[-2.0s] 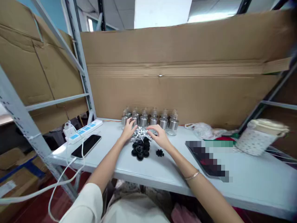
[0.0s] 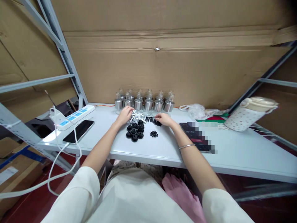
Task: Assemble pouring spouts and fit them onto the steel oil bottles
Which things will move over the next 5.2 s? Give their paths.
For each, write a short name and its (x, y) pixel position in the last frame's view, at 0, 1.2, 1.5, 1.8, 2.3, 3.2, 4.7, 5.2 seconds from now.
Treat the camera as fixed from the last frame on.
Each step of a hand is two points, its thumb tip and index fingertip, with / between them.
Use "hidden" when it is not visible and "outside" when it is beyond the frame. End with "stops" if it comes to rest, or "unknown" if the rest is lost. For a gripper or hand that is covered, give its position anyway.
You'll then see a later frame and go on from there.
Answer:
silver metal pouring spout: hidden hidden hidden hidden (137, 110) (148, 110) stops
left hand: (131, 111)/(135, 111) (130, 114)/(135, 111) (130, 113)/(135, 112) (129, 112)/(132, 113) (138, 111)/(136, 110) (142, 114)/(142, 108) (146, 119)/(146, 113) (144, 119)/(144, 114)
right hand: (157, 119)/(154, 119) (154, 117)/(151, 117) (153, 116)/(151, 115) (153, 115)/(150, 114) (144, 115)/(144, 112) (151, 107)/(149, 106) (150, 107)/(151, 109) (149, 108)/(150, 109)

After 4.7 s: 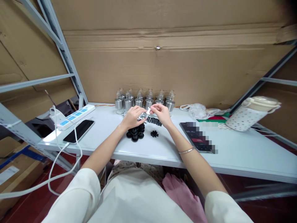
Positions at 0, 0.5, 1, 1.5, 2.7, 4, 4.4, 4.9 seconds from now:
right hand: (150, 107)/(151, 109) (149, 107)/(150, 109) (152, 128)/(153, 128) (152, 130)/(152, 130) (153, 111)/(154, 108) (154, 107)/(153, 108) (154, 110)/(149, 110) (154, 112)/(151, 111)

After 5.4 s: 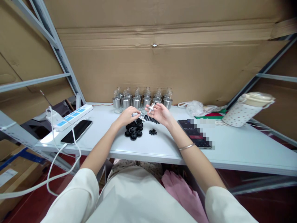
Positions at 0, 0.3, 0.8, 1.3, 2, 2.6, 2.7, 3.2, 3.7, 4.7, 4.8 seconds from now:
silver metal pouring spout: (151, 108) (151, 108) (149, 109) (150, 110) (152, 107) (152, 107) (152, 108) (155, 106) (147, 149) hidden hidden
round black spout stopper: hidden (134, 116) (141, 114) (143, 116) (144, 113) (146, 116) (146, 117) (145, 114) (141, 111) stops
small black spout cap: hidden hidden hidden hidden hidden hidden hidden hidden (142, 138) (142, 144) hidden
left hand: (140, 115)/(140, 115) (139, 118)/(138, 119) (139, 110)/(138, 113) (142, 111)/(140, 115) (141, 113)/(144, 112) (142, 116)/(147, 114) (143, 117)/(148, 116) (140, 117)/(143, 115) (137, 114)/(138, 112) stops
right hand: (155, 104)/(156, 107) (156, 104)/(154, 105) (153, 106)/(151, 107) (153, 105)/(150, 106) (156, 104)/(154, 104) (156, 104)/(153, 104) (155, 104)/(153, 104) (158, 102)/(158, 102) (150, 116)/(149, 115) (143, 146)/(140, 145) (142, 146)/(141, 147)

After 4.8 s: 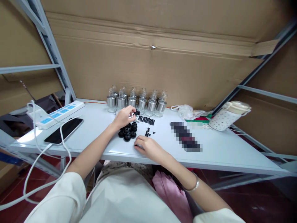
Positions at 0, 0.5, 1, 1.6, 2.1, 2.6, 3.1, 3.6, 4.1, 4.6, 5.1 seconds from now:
silver metal pouring spout: hidden (154, 126) (152, 123) (150, 123) (163, 130) (155, 129) (158, 128) (157, 130) (158, 129) (155, 127) (153, 128)
right hand: (135, 148)/(134, 149) (155, 129)/(152, 130) (151, 127)/(147, 127) (149, 127)/(146, 128) (161, 133)/(157, 133) (152, 130)/(149, 131) (154, 130)/(152, 131) (155, 132)/(152, 132) (155, 130)/(151, 128) (152, 132)/(148, 132) (149, 129)/(145, 130)

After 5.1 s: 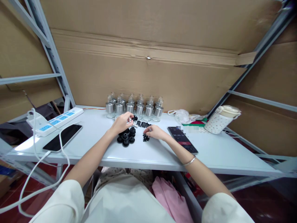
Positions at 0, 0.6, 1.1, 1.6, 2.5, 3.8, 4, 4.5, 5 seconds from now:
silver metal pouring spout: (151, 132) (149, 133) (152, 131) (153, 132) (148, 134) (142, 109) (139, 111) (139, 114) (138, 114)
right hand: (148, 134)/(144, 134) (148, 138)/(141, 139) (151, 134)/(145, 134) (153, 136)/(146, 135) (148, 139)/(142, 139) (140, 113)/(144, 109) (139, 115)/(140, 112) (141, 116)/(139, 113) (139, 117)/(138, 114)

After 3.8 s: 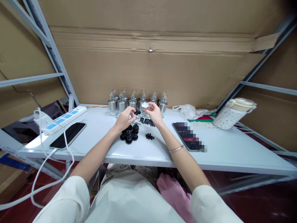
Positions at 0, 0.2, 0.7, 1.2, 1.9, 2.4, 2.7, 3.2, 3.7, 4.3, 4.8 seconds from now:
silver metal pouring spout: (145, 105) (142, 108) (142, 110) (141, 111) (140, 113) (138, 115) (138, 114) (139, 115) hidden hidden hidden
right hand: (142, 109)/(147, 105) (141, 111)/(142, 108) (143, 112)/(141, 109) (142, 114)/(141, 111) (141, 114)/(138, 110) (139, 117)/(136, 113) (137, 119)/(136, 111) (137, 120)/(136, 113) (137, 121)/(137, 115) (138, 117)/(137, 112) (138, 117)/(138, 113)

